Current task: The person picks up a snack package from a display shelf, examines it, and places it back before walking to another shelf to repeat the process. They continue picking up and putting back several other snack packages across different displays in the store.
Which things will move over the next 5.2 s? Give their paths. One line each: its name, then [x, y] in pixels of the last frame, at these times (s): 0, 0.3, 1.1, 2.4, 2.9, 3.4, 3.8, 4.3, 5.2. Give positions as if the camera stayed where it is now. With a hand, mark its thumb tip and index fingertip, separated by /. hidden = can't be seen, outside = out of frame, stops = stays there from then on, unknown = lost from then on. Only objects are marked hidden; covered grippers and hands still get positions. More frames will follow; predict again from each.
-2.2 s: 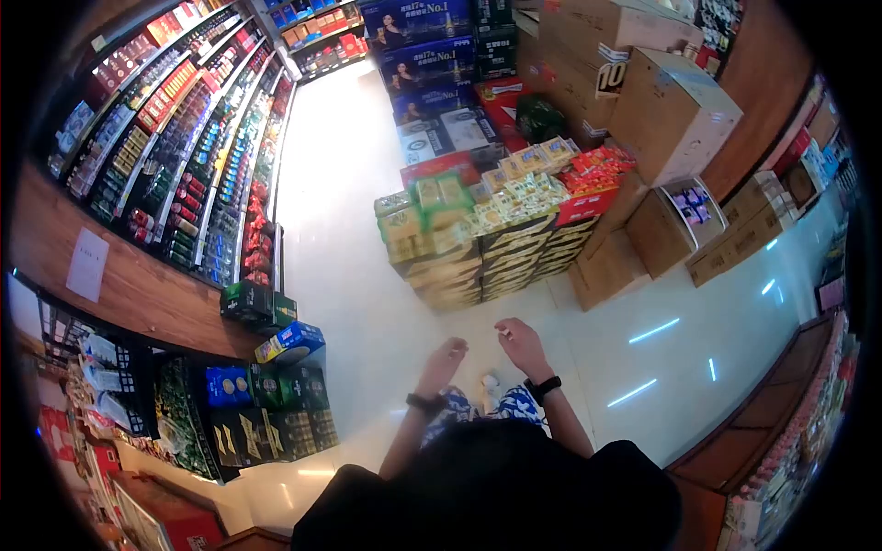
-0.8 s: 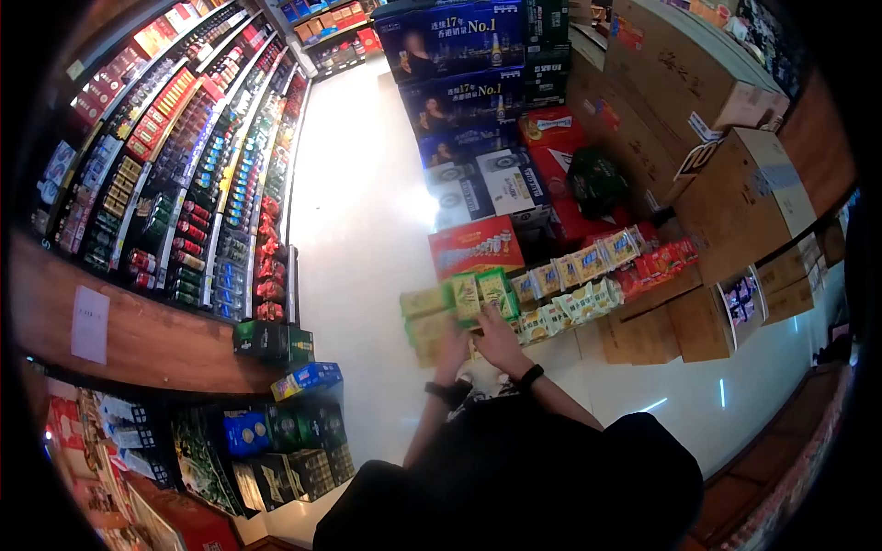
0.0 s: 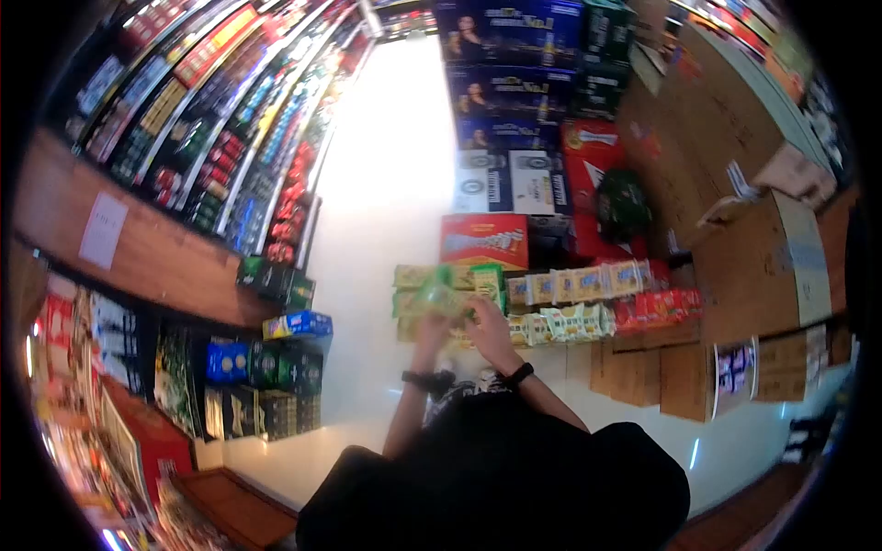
green-edged gold snack package: [444, 299] [433, 358] [426, 532] outside outside outside stops
left hand: [455, 319]/[453, 314] [447, 372]/[442, 367] [433, 541]/[436, 534] outside outside outside outside outside outside
right hand: [470, 320]/[470, 306] [453, 354]/[449, 341] [421, 503]/[411, 497] outside outside outside outside outside outside

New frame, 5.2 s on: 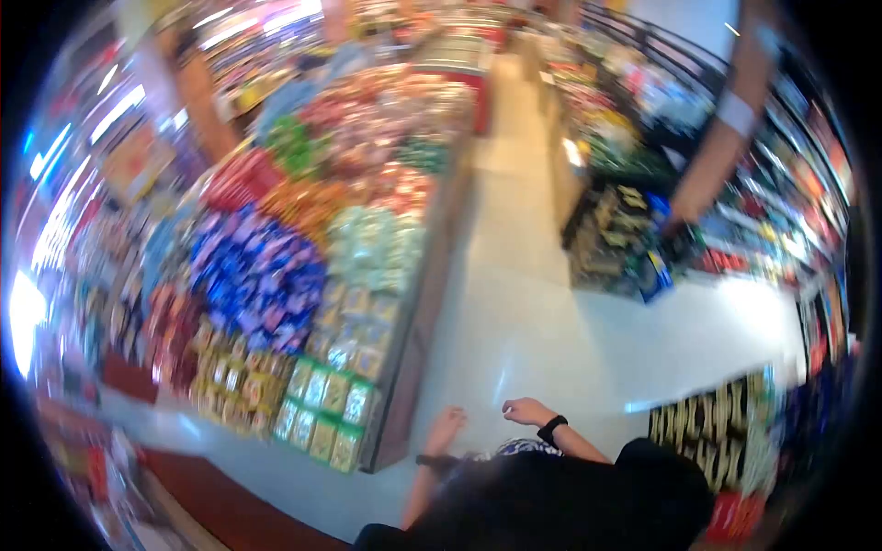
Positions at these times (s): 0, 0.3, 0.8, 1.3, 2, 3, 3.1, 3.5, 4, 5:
green-edged gold snack package: hidden hidden [772, 413] [772, 413] [772, 413] [781, 410] [781, 410] [776, 396] [733, 387] [536, 418]
left hand: [460, 415]/[462, 411] [530, 409]/[531, 404] [663, 423]/[661, 420] [701, 413]/[698, 414] [758, 407]/[754, 411] [771, 416]/[769, 417] [771, 417]/[769, 416] [770, 395]/[770, 391] [722, 392]/[720, 384] [530, 439]/[510, 445]
right hand: [506, 416]/[504, 411] [570, 430]/[568, 427] [666, 439]/[664, 436] [691, 446]/[688, 446] [763, 423]/[762, 423] [780, 410]/[783, 408] [781, 410]/[784, 407] [778, 399]/[779, 396] [736, 386]/[736, 380] [536, 399]/[528, 392]

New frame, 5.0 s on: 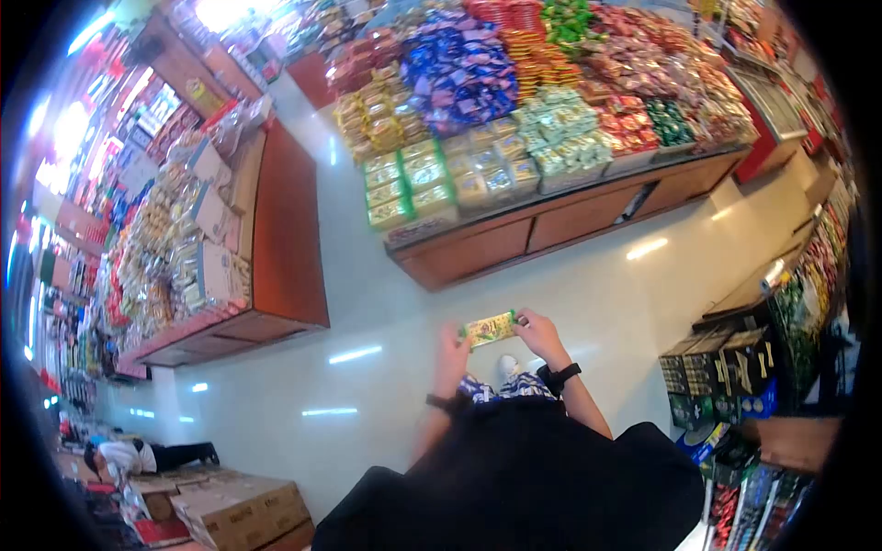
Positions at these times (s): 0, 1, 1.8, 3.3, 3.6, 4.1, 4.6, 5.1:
green-edged gold snack package: [489, 329] [429, 195] stops
left hand: [469, 338]/[456, 323] [410, 204]/[404, 195] [426, 196]/[431, 180] [492, 398]/[501, 395] [507, 464]/[515, 459] [569, 534]/[568, 530] outside outside
right hand: [514, 329]/[517, 318] [438, 196]/[445, 187] [438, 187]/[441, 186] [502, 456]/[512, 459] [511, 512]/[518, 515] outside outside outside

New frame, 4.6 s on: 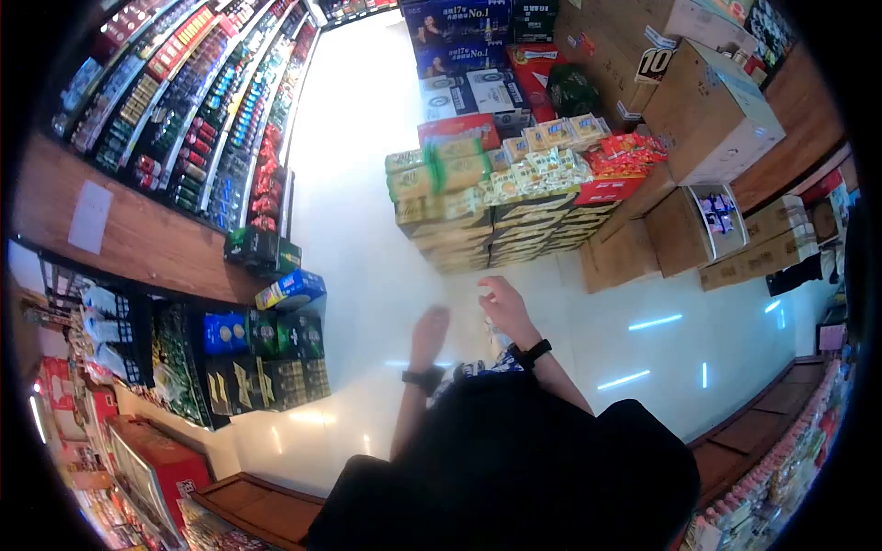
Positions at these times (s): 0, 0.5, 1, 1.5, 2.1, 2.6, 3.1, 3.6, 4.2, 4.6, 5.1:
green-edged gold snack package: [418, 209] [418, 209] [418, 209] [414, 207] [415, 203] [410, 249] [431, 391] [490, 508] outside outside outside
left hand: [449, 317]/[449, 310] [440, 266]/[438, 260] [403, 215]/[401, 214] [391, 193]/[388, 191] [398, 194]/[391, 192] [402, 261]/[399, 265] [442, 416]/[432, 422] [513, 520]/[508, 529] outside outside outside
right hand: [484, 300]/[484, 285] [480, 229]/[480, 214] [450, 197]/[452, 185] [423, 179]/[427, 168] [432, 181]/[431, 176] [428, 218]/[422, 214] [430, 381]/[421, 380] [482, 517]/[476, 518] outside outside outside

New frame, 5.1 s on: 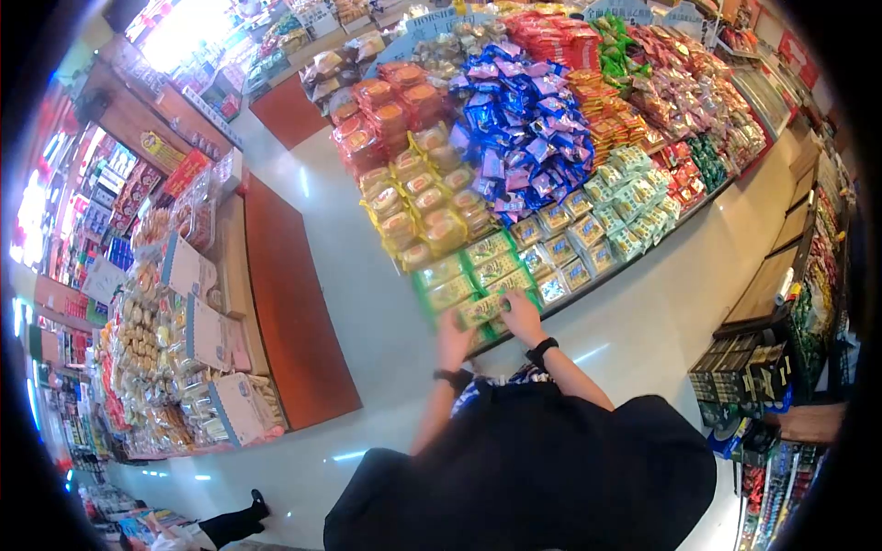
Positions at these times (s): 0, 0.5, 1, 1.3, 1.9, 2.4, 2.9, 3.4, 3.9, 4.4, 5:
green-edged gold snack package: [482, 309] [517, 307] stops
left hand: [475, 326]/[454, 307] [509, 323]/[490, 304] [511, 326]/[496, 303] [509, 329]/[494, 306] [495, 358]/[495, 337] [530, 438]/[535, 424] [591, 534]/[597, 528] outside outside outside outside
right hand: [504, 311]/[504, 303] [539, 305]/[540, 300] [538, 301]/[537, 296] [537, 304]/[537, 299] [520, 419]/[524, 415] [536, 469]/[540, 464] outside/[571, 549] outside outside outside outside

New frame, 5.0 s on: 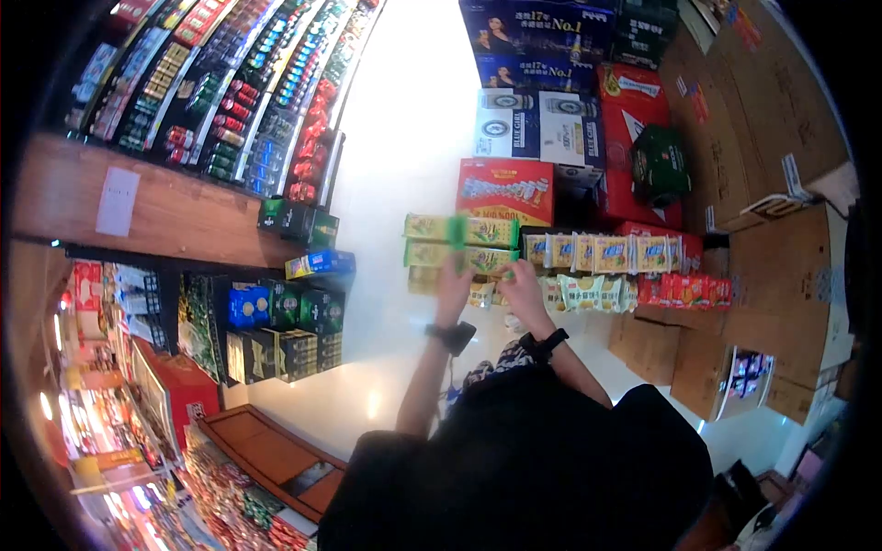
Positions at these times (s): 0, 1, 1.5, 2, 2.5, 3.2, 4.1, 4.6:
green-edged gold snack package: [487, 260] [396, 444] [402, 530] outside outside outside outside hidden
left hand: [472, 269]/[462, 252] [385, 465]/[383, 457] [405, 542]/[405, 540] outside outside outside outside outside
right hand: [502, 285]/[503, 271] [389, 438]/[385, 434] [387, 529]/[384, 528] outside outside outside outside outside

